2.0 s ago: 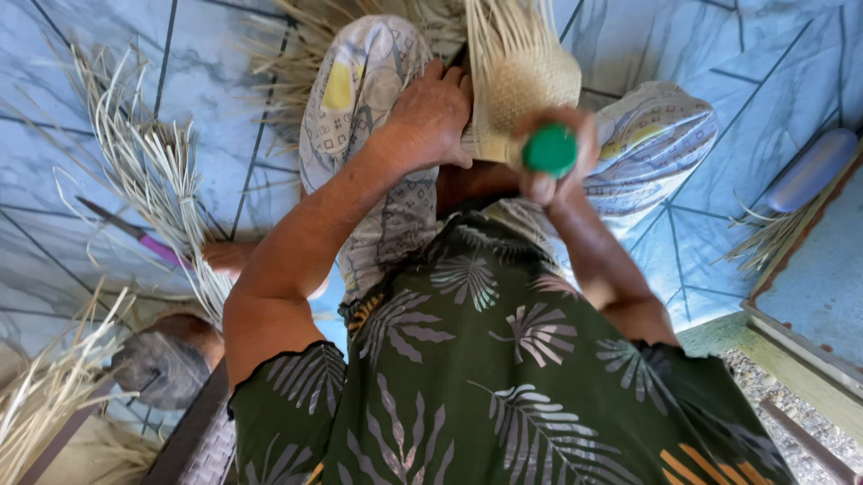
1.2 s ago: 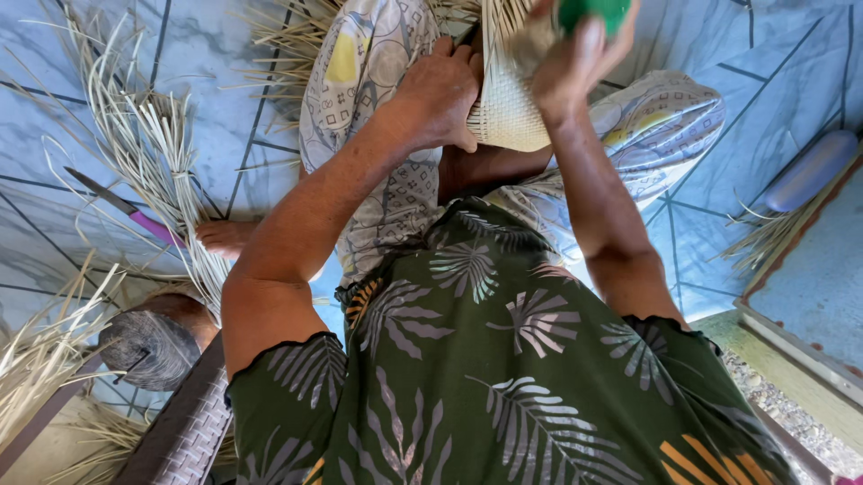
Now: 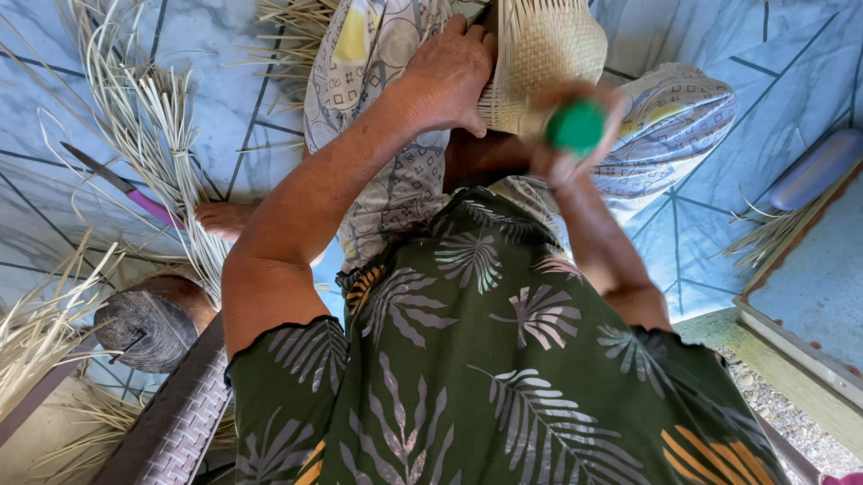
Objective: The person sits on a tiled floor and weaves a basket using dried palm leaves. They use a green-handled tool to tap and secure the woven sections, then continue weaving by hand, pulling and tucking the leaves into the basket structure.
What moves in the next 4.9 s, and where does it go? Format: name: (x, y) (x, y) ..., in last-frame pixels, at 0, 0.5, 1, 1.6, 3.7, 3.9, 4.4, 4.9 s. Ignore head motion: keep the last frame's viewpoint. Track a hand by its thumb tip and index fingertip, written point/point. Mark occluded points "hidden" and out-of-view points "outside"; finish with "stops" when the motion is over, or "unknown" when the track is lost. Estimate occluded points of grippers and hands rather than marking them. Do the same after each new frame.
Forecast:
woven palm-leaf basket: (542, 57) (542, 61) (523, 78) (543, 60) (529, 72) stops
clear bottle with green cap: (560, 127) (575, 122) (596, 24) (571, 132) outside (605, 124) (642, 78) (634, 26)
right hand: (613, 106)/(601, 99) (587, 148)/(612, 87) (635, 31)/outside (583, 143)/(590, 92) outside (624, 127)/(622, 87) (664, 76)/(647, 39) (692, 4)/outside

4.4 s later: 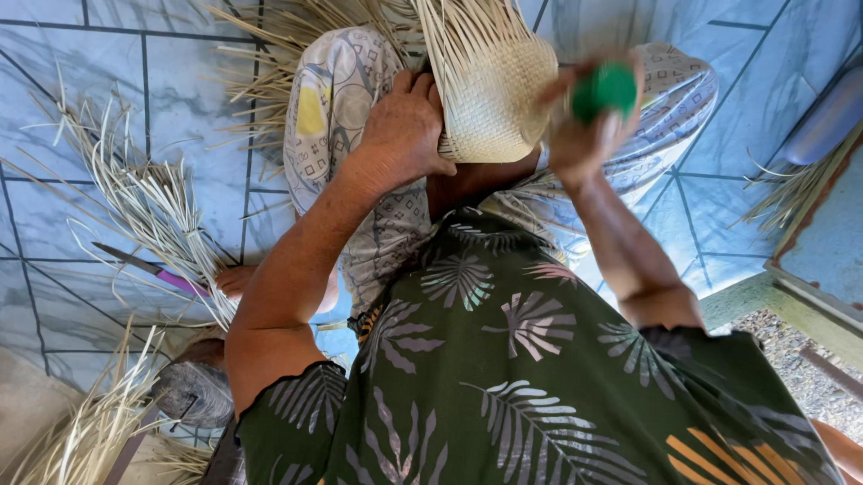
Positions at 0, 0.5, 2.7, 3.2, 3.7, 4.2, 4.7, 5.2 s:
woven palm-leaf basket: (494, 89) (487, 88) (492, 81) (485, 83) (476, 96) (471, 111) (466, 122) (479, 101)
clear bottle with green cap: (585, 100) (567, 47) (550, 113) (528, 94) (505, 89) (482, 83) (465, 106) (466, 50)
right hand: (604, 98)/(583, 57) (617, 22)/(570, 11) (564, 122)/(578, 69) (539, 98)/(531, 60) unknown

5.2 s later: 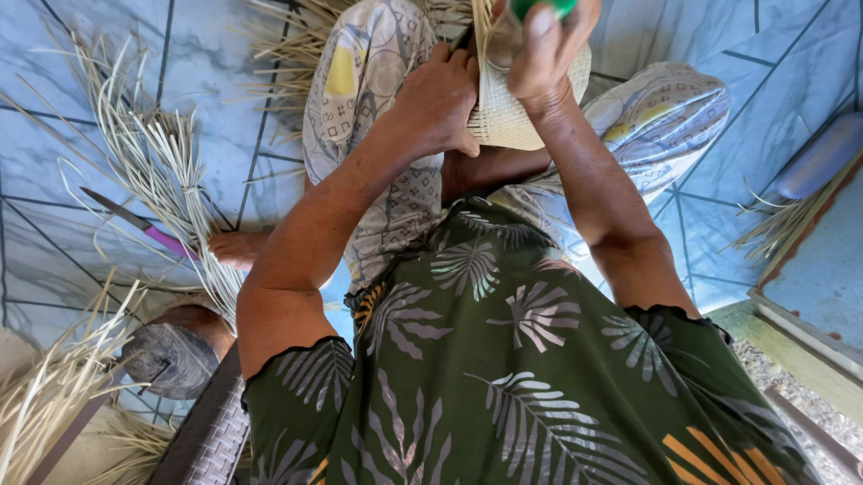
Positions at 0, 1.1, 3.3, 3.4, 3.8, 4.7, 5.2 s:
woven palm-leaf basket: (507, 94) (518, 82) (511, 84) (526, 71) (502, 92) (523, 77) (524, 75)
clear bottle with green cap: (518, 27) (549, 15) (567, 41) (566, 132) (537, 43) hidden hidden
right hand: (552, 29)/(534, 18) outside (610, 64)/(620, 4) (576, 134)/(581, 90) (558, 76)/(545, 16) unknown

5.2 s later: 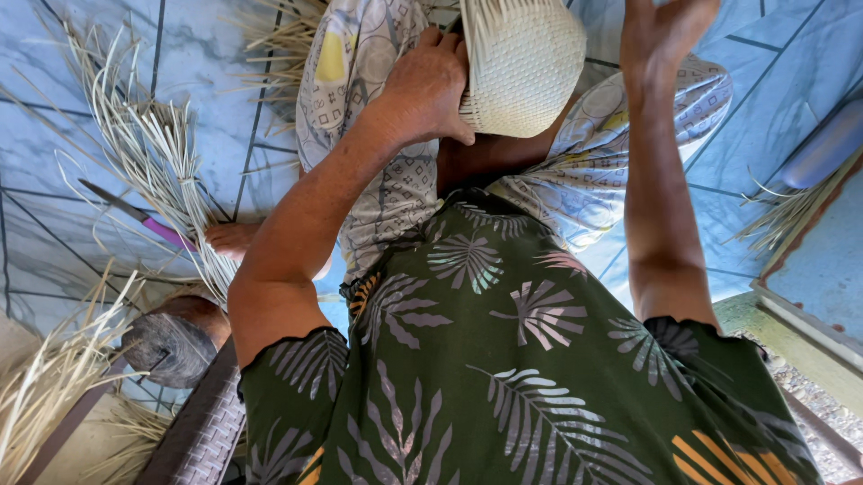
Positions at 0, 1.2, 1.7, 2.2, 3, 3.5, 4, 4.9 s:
woven palm-leaf basket: (520, 65) (532, 44) (533, 50) (531, 54) (541, 47) (542, 56) (530, 60) (525, 67)
left hand: (469, 146)/(463, 59) (484, 131)/(472, 59) (481, 135)/(472, 56) (502, 137)/(472, 35) (517, 62)/(495, 5) (577, 156)/(572, 157) (498, 132)/(528, 150) (466, 83)/(464, 74)

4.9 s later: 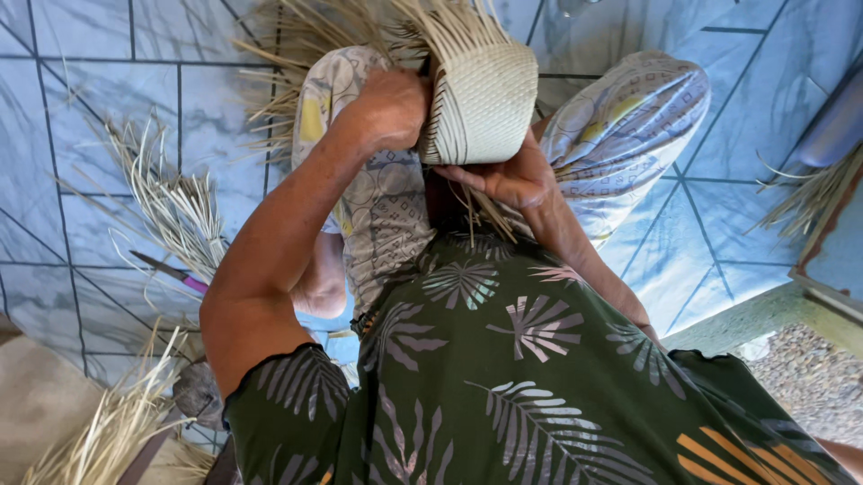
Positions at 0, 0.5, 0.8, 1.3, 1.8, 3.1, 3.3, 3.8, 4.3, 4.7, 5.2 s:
woven palm-leaf basket: (480, 97) (477, 70) (475, 52) (472, 22) (467, 43) (486, 92) stops

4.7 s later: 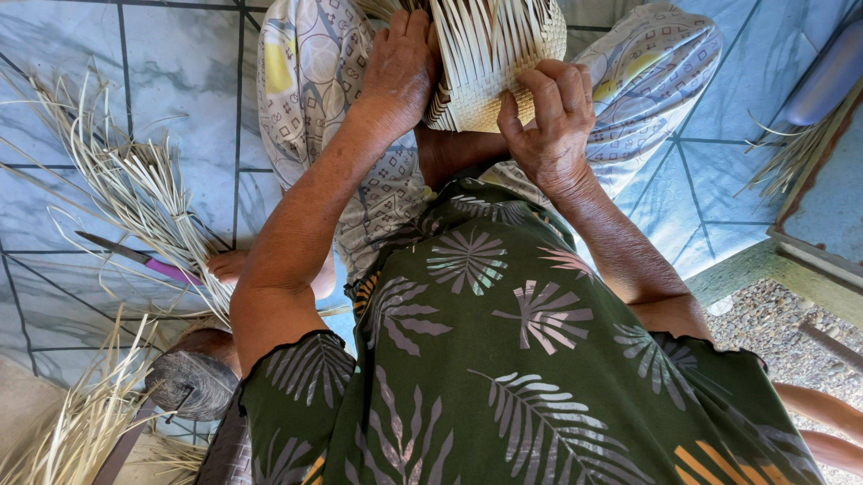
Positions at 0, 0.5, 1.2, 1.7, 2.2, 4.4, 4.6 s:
left hand: (422, 56)/(434, 31) (419, 58)/(436, 29) (419, 58)/(434, 30) (391, 66)/(417, 20) (454, 96)/(442, 72) unknown
right hand: (515, 86)/(524, 78) (522, 80)/(522, 76) (515, 80)/(522, 77) (512, 80)/(523, 77) (464, 114)/(510, 80) (439, 91)/(452, 4) (434, 90)/outside

